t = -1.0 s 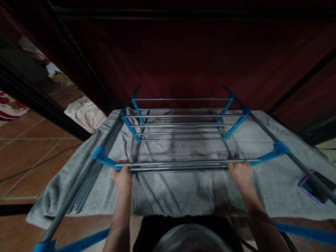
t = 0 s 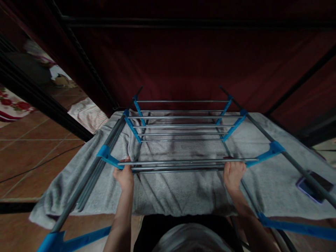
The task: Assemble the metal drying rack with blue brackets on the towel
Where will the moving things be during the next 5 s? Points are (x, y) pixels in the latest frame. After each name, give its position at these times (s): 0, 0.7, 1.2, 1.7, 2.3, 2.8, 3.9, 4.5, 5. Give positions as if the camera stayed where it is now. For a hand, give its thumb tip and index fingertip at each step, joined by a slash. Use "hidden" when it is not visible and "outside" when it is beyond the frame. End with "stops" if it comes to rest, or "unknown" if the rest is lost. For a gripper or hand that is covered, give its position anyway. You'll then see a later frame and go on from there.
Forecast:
left hand: (129, 158)/(128, 163) (128, 158)/(128, 162) (128, 158)/(127, 162) (126, 155)/(127, 162) (127, 154)/(128, 161) (126, 152)/(127, 159) (128, 150)/(130, 156) stops
right hand: (228, 164)/(225, 164) (214, 161)/(216, 168) (214, 160)/(216, 168) (214, 159)/(215, 166) (215, 155)/(216, 163) (215, 156)/(216, 165) (213, 156)/(214, 165) stops

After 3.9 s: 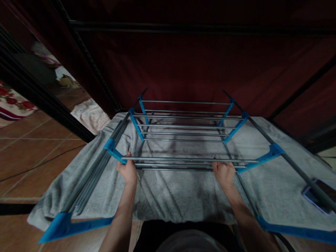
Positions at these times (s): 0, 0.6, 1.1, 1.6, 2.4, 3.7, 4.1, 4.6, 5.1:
left hand: (130, 153)/(132, 159) (131, 153)/(132, 159) (131, 154)/(133, 160) (132, 155)/(133, 161) (132, 156)/(134, 161) (148, 170)/(146, 162) (153, 169)/(153, 168) stops
right hand: (215, 161)/(217, 170) (215, 159)/(217, 168) (215, 160)/(216, 167) (215, 160)/(215, 167) (215, 160)/(215, 168) (215, 173)/(215, 164) (218, 172)/(216, 168) (222, 171)/(223, 169) (222, 171)/(224, 169)

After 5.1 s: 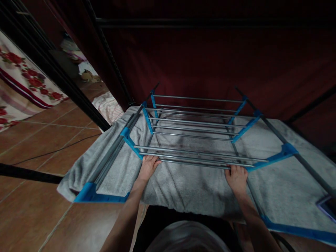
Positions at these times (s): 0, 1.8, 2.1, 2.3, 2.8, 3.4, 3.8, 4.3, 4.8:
gray metal rod: hidden hidden (111, 145) (38, 146) (57, 202) (188, 187) (188, 187) (189, 185) (191, 187)
right hand: (228, 170)/(229, 168) (228, 170)/(229, 168) (228, 170)/(229, 168) (228, 170)/(229, 168) (228, 169)/(229, 167) (229, 170)/(228, 169) (228, 170)/(228, 169) (224, 170)/(219, 166) (241, 164)/(238, 164)

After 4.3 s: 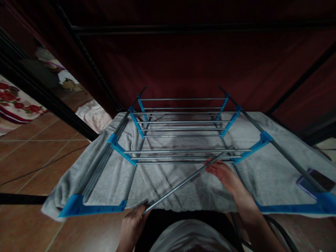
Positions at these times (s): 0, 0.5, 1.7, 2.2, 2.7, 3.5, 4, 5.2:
gray metal rod: (183, 183) (185, 185) (197, 172) (196, 170) (193, 163) (189, 158) (188, 154) (190, 150)
left hand: (149, 211)/(147, 214) (145, 214)/(144, 214) (157, 192)/(155, 193) (158, 187)/(155, 191) (153, 177)/(150, 178) (154, 169)/(149, 169) (156, 162)/(151, 160) (158, 158)/(152, 159)
right hand: (214, 164)/(209, 161) (227, 156)/(226, 157) (247, 147)/(243, 148) (247, 143)/(245, 145) (248, 143)/(245, 145) (251, 142)/(246, 145) (261, 153)/(268, 149) (233, 162)/(238, 153)

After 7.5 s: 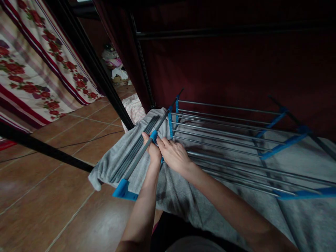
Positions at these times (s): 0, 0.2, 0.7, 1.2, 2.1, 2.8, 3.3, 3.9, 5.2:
right hand: (163, 148)/(158, 141) (163, 148)/(157, 140) (162, 144)/(157, 141) (161, 144)/(156, 143) (186, 151)/(190, 153) (186, 150)/(189, 154) (193, 155)/(192, 146) (233, 162)/(238, 162) (234, 162)/(239, 164)

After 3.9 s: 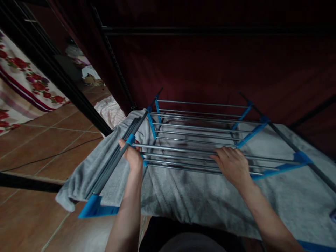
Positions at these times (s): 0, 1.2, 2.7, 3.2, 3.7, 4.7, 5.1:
right hand: (212, 155)/(216, 155) (212, 156)/(217, 157) (238, 156)/(243, 160) (238, 155)/(243, 160) (229, 160)/(235, 164) (235, 157)/(241, 159) (235, 156)/(242, 158)

